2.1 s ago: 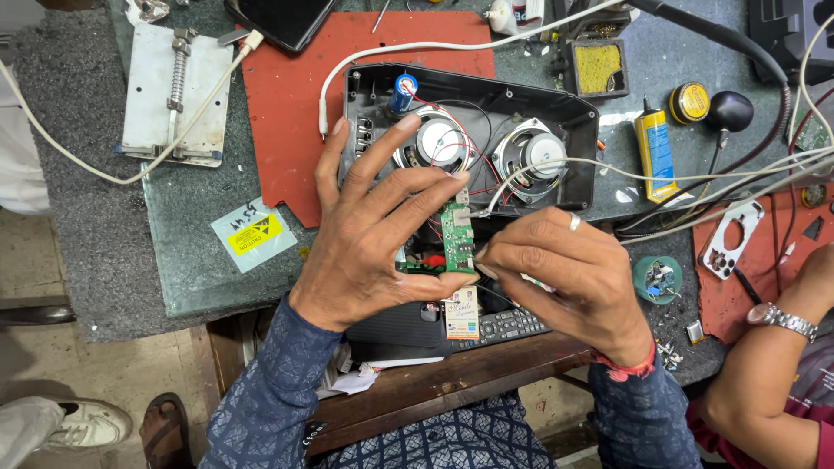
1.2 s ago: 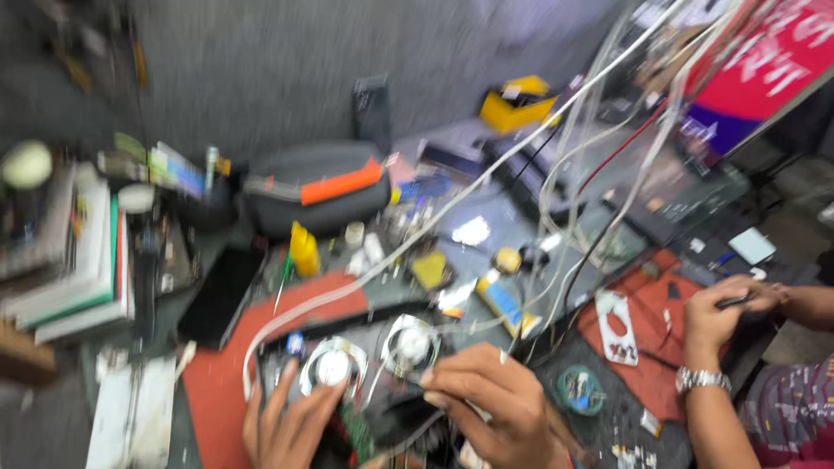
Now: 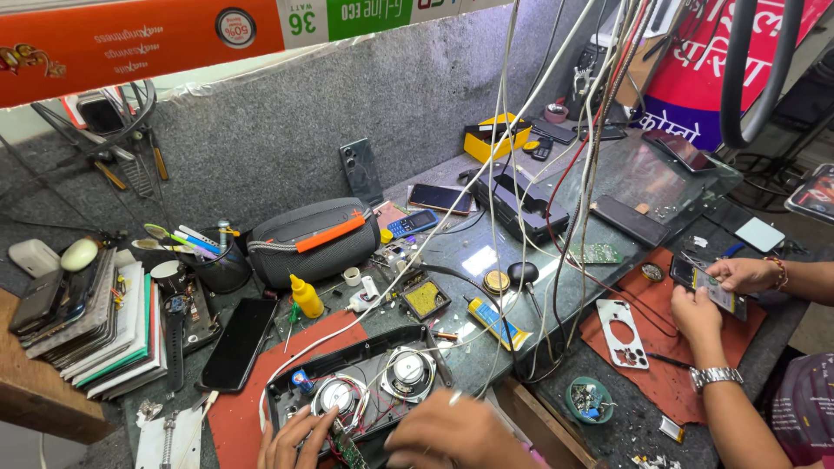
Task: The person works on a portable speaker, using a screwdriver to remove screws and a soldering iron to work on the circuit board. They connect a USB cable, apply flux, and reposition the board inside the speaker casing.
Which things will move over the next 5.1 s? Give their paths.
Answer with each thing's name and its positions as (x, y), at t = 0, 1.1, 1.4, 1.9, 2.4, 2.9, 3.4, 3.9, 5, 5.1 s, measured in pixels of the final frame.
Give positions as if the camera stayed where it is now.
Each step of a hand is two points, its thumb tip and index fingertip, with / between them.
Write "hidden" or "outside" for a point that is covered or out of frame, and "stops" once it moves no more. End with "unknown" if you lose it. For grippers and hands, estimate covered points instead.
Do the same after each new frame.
green circuit board: (349, 452) (354, 454) (354, 457) (340, 463) (333, 462) (329, 460) outside stops
white cable with stripped wire ends: (378, 378) (383, 384) (380, 385) (355, 379) (332, 387) (323, 396) (317, 406) stops
left hand: (343, 431)/(343, 396) (346, 434)/(349, 398) (344, 435)/(345, 405) outside/(314, 419) outside/(312, 420) outside/(302, 424) outside/(297, 437) outside/(298, 441) stops
right hand: (402, 447)/(398, 436) outside/(387, 463) outside/(380, 459) (400, 461)/(394, 443) outside/(351, 453) outside/(358, 452) outside/(359, 458) stops

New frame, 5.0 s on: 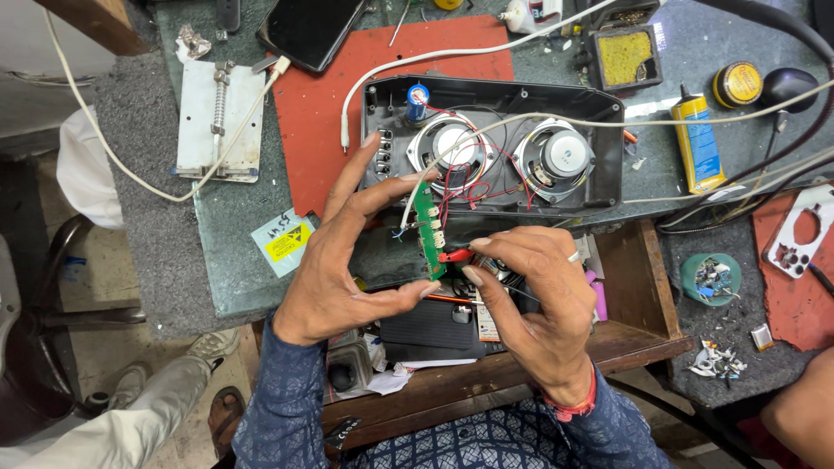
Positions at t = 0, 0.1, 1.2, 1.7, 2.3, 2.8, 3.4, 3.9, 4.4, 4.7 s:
green circuit board: (429, 231) (429, 232) (403, 223) (402, 225) (401, 215) (406, 211) (456, 211) (479, 199) stops
test lead with red alligator clip: (456, 257) (456, 257) (429, 248) (433, 248) (440, 241) (443, 236) (447, 236) stops
white cable with stripped wire ends: (440, 155) (442, 153) (421, 143) (415, 145) (402, 142) (408, 151) (509, 123) (548, 128) stops
left hand: (430, 291)/(412, 183) (428, 291)/(410, 185) (418, 281)/(379, 154) (417, 284)/(383, 173) (414, 274)/(371, 170) (417, 271)/(378, 171) (487, 270)/(460, 153) (501, 267)/(463, 148) (494, 264)/(448, 151) (492, 266)/(441, 152)
right hand: (471, 268)/(484, 243) (473, 268)/(485, 243) (522, 236)/(534, 218) (472, 196)/(477, 154) (484, 188)/(487, 143) (480, 193)/(485, 157) (466, 249)/(478, 201) (506, 230)/(509, 195) unknown

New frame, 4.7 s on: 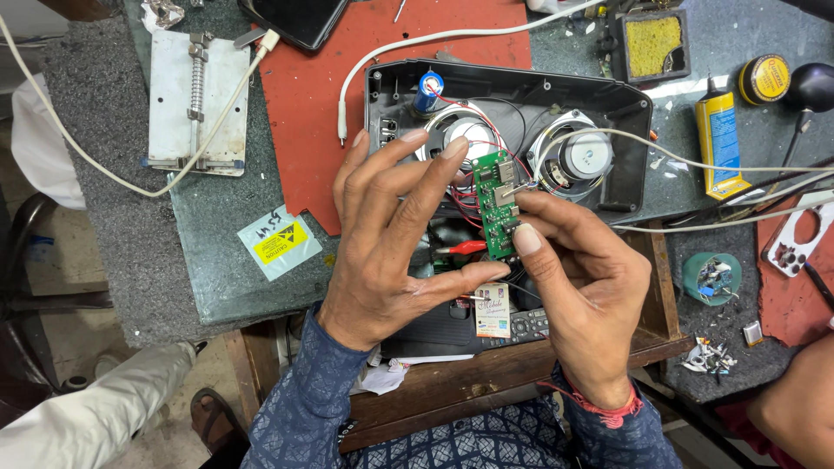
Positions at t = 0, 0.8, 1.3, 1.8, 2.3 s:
green circuit board: (498, 206) (507, 211) (440, 253) (412, 255) (409, 250)
test lead with red alligator clip: (465, 248) (463, 245) (454, 252) (445, 259) (434, 248)
white cable with stripped wire ends: (582, 132) (604, 151) (541, 230) (491, 271) (489, 238)
left hand: (506, 279)/(460, 160) (500, 263)/(470, 195) (482, 305)/(422, 220) (432, 288)/(403, 240) (424, 285)/(386, 217)
right hand: (523, 236)/(526, 197) (525, 255)/(536, 215) (469, 308)/(467, 276) (467, 326)/(465, 297) (446, 343)/(416, 335)

